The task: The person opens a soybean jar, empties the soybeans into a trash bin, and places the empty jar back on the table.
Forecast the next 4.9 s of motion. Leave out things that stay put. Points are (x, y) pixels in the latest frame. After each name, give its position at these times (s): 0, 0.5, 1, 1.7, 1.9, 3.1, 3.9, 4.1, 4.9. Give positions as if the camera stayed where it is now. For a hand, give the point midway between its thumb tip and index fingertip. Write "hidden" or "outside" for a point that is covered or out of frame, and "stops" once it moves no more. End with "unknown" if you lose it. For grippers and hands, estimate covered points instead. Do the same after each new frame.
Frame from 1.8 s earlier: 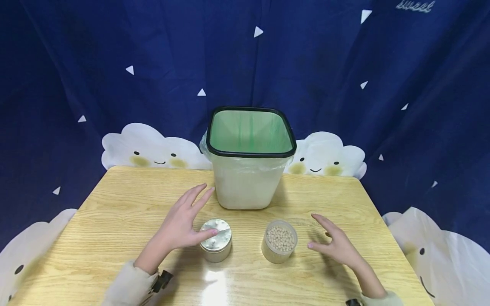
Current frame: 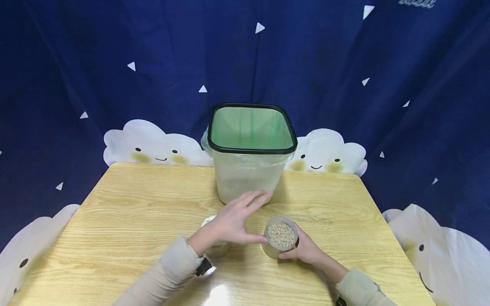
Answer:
clear plastic jar: (279, 239) (281, 241) (290, 239) stops
round translucent jar lid: (281, 233) (283, 233) (291, 227) (287, 234) stops
left hand: (271, 216) (277, 218) (279, 217) (294, 236) stops
right hand: (282, 236) (284, 234) (292, 233) (289, 238) stops

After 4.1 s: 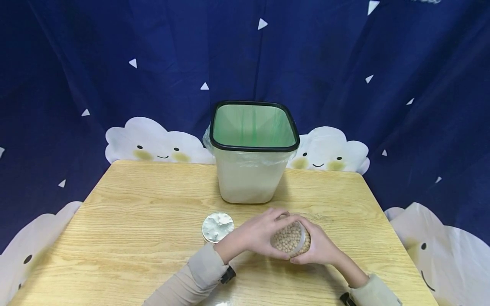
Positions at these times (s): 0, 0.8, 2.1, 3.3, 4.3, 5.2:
clear plastic jar: (294, 240) (295, 239) (294, 238) (319, 232) stops
round translucent jar lid: (288, 235) (289, 235) (289, 234) (278, 231) (272, 241) (272, 242)
left hand: (296, 238) (295, 236) (296, 231) (284, 230) (279, 238) (284, 219)
right hand: (291, 238) (291, 236) (291, 236) (320, 230) stops

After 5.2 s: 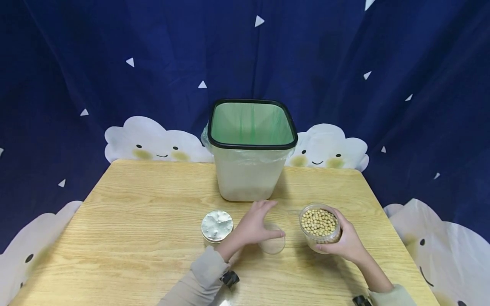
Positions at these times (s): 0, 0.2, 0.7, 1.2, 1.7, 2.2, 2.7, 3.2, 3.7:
clear plastic jar: (319, 228) (319, 228) (320, 228) (319, 228) (320, 228) (320, 228) (320, 226) (324, 216) (326, 194)
left hand: (283, 217) (283, 213) (278, 196) (267, 177) (249, 151) (227, 129) (220, 129) (221, 132) unknown
right hand: (320, 226) (320, 226) (320, 226) (320, 226) (321, 226) (321, 227) (322, 224) (324, 214) (326, 192)

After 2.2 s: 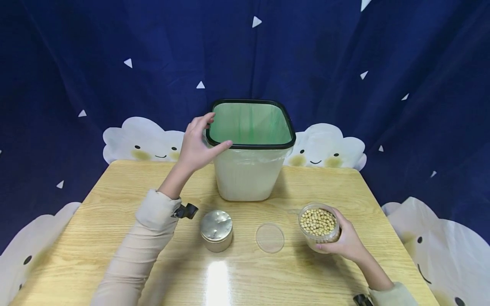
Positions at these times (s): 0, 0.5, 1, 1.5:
clear plastic jar: (318, 227) (318, 225) (322, 215) (324, 193)
right hand: (319, 225) (320, 223) (323, 213) (324, 191)

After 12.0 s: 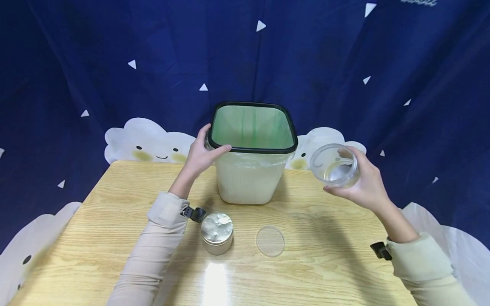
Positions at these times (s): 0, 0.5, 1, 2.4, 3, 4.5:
clear plastic jar: (335, 167) (331, 185) (321, 199) (311, 220) (313, 223) (309, 224)
right hand: (336, 170) (331, 186) (322, 198) (313, 216) (314, 224) (334, 208)

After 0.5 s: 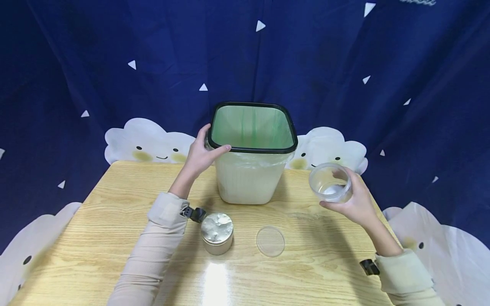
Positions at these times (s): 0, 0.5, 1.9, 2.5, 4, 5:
clear plastic jar: (331, 184) (321, 198) (311, 220) (313, 223) stops
right hand: (331, 186) (322, 198) (313, 216) (314, 224) (334, 207) (292, 210)

